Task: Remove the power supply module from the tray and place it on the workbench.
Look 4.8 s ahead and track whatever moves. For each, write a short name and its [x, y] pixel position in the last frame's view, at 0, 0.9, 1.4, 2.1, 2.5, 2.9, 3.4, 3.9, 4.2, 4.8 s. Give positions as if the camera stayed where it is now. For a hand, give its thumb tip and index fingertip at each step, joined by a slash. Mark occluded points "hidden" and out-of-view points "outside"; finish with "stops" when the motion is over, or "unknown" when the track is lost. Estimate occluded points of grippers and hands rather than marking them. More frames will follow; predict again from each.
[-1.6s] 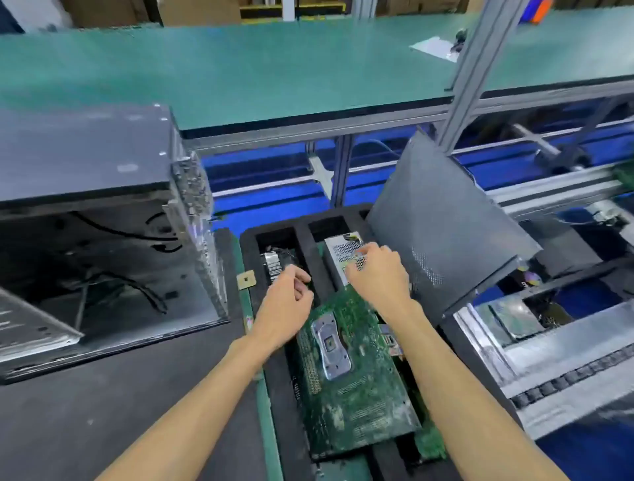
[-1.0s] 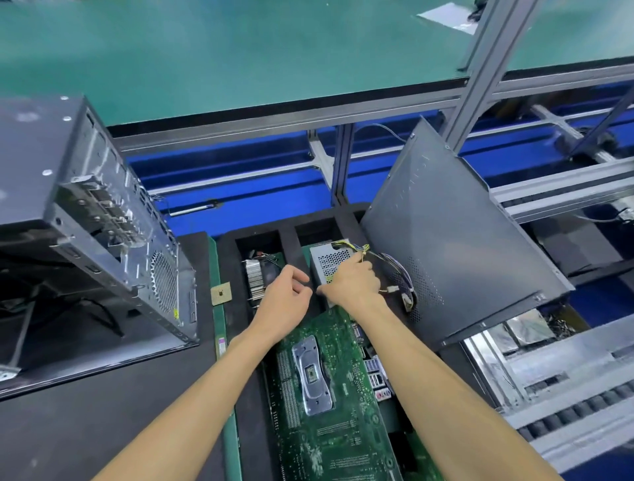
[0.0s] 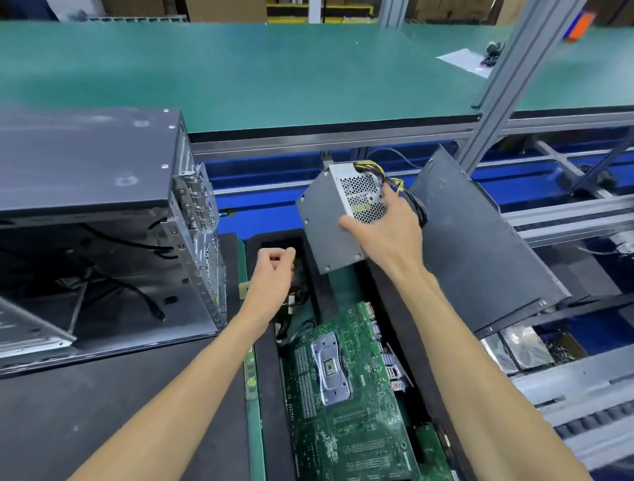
grey power supply with cables: [342, 215] [202, 381] [37, 464] [54, 460] stops
left hand: [289, 246]/[289, 252] [165, 365]/[195, 359] [10, 467]/outside outside outside unknown
right hand: [341, 218]/[376, 187] [151, 441]/[202, 308] outside/[24, 427] outside/[4, 401] outside unknown

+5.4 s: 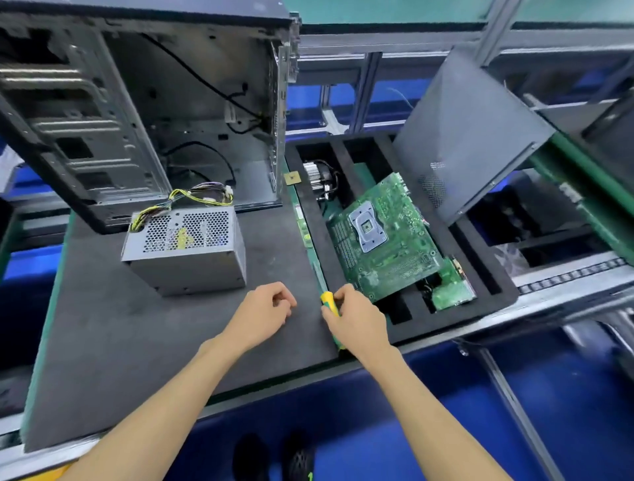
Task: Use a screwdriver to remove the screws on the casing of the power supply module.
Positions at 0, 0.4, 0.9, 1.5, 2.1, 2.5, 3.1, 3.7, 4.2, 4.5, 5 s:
grey power supply with cables: [186, 248] [186, 248] [187, 249] [170, 270] [187, 281] [191, 279] [191, 287] [185, 297] [168, 298] stops
green and yellow screwdriver: [328, 300] [310, 321] [310, 321] [310, 321] [310, 321] [310, 321] [310, 321] [310, 321] [322, 306] [297, 271] [150, 249]
left hand: [278, 302]/[293, 309] [252, 274]/[269, 276] [161, 236]/[130, 221] [171, 309]/[130, 263] [131, 295]/[142, 282] [167, 290]/[158, 280] [173, 254]/[147, 255] [180, 256]/[160, 233] [284, 276]/[289, 262] [249, 254]/[258, 242] [153, 255]/[148, 239]
right hand: [324, 306]/[337, 302] [292, 252]/[298, 261] [205, 223]/[214, 207] [187, 298]/[186, 258] [271, 270]/[255, 275] [201, 252]/[220, 225] [224, 265]/[255, 279] [248, 270]/[260, 285] [328, 315]/[341, 311] [306, 279]/[310, 271] [211, 250]/[209, 252]

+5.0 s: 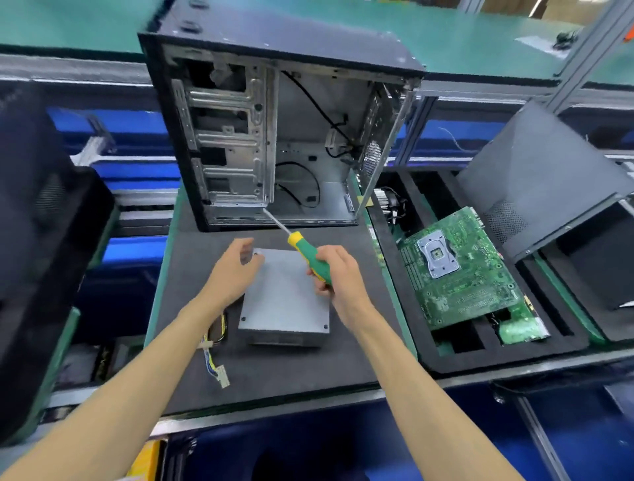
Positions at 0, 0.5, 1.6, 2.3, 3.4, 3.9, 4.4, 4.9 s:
grey power supply with cables: [286, 296] [285, 295] [287, 309] [287, 307] [291, 311] [293, 308] [298, 309] [299, 310]
green and yellow screwdriver: [302, 246] [330, 256] [289, 229] [284, 227] [236, 214] [228, 212] [249, 213] [267, 210]
left hand: [259, 254]/[252, 239] [274, 271]/[258, 248] [268, 281]/[262, 264] [268, 280]/[261, 262] [268, 280]/[262, 266] [270, 270]/[262, 267] stops
right hand: [319, 256]/[317, 257] [351, 236]/[337, 245] [286, 226]/[294, 220] [280, 225]/[287, 219] [234, 228]/[241, 226] [223, 235]/[234, 229] [232, 235]/[250, 226] [252, 224]/[257, 214]

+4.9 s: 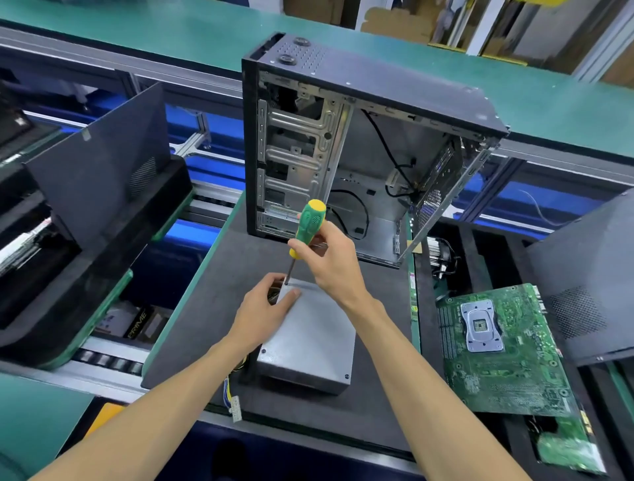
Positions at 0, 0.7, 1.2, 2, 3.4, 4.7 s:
green and yellow screwdriver: [305, 231] [304, 231] [314, 236] [289, 225] [298, 227] [297, 228]
right hand: [291, 240]/[299, 232] [300, 219]/[306, 196] [318, 211]/[320, 195] [280, 206]/[282, 192] [291, 201]/[284, 204] [289, 205]/[288, 200]

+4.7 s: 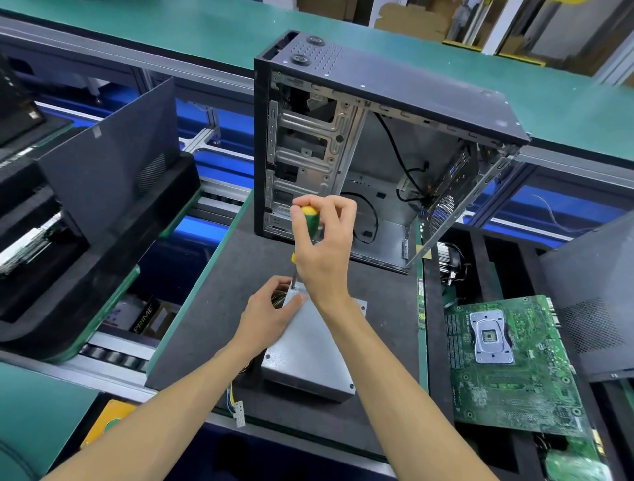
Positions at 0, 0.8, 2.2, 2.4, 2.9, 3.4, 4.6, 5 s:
right hand: [298, 210]/[297, 204] [290, 209]/[293, 204] [316, 204]/[305, 197] [314, 204]/[310, 193] [317, 208]/[305, 192] [314, 205]/[305, 201] [323, 187]/[308, 202] [331, 191]/[322, 210]

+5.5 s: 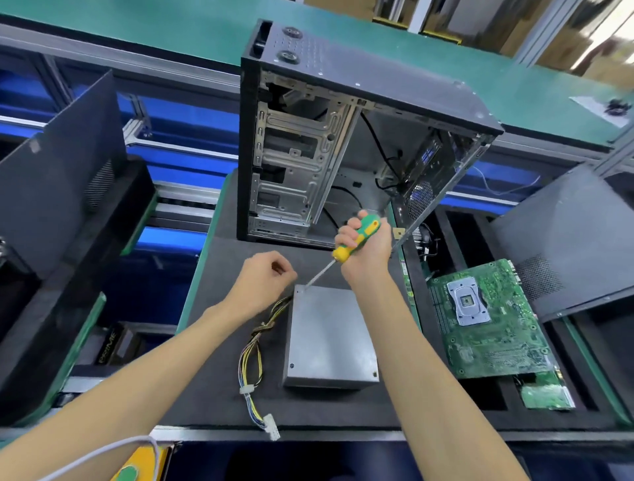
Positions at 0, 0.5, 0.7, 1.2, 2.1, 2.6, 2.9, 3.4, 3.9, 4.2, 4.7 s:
grey power supply with cables: [332, 336] [332, 336] [332, 336] [328, 341] [356, 301] [349, 303] [348, 305] [351, 308] [372, 299] [360, 303] [349, 307]
green and yellow screwdriver: [349, 247] [334, 283] [333, 283] [340, 278] [384, 278] [376, 280] [377, 279] [370, 279] [344, 304] [361, 295] [370, 283]
left hand: [291, 274]/[292, 275] [274, 292]/[272, 290] [265, 291]/[273, 293] [311, 291]/[274, 308] [336, 272]/[315, 283] [338, 287]/[327, 294] [338, 287]/[324, 293] [337, 286]/[325, 290] [328, 292]/[326, 302] [335, 287]/[324, 294] [336, 286]/[326, 290]
right hand: [375, 217]/[358, 216] [347, 250]/[341, 252] [348, 249]/[341, 252] [359, 245]/[346, 250] [424, 241]/[398, 251] [405, 237]/[382, 256] [403, 238]/[382, 258] [388, 239]/[371, 262] [350, 274]/[338, 294] [372, 263]/[356, 284] [389, 246]/[370, 268]

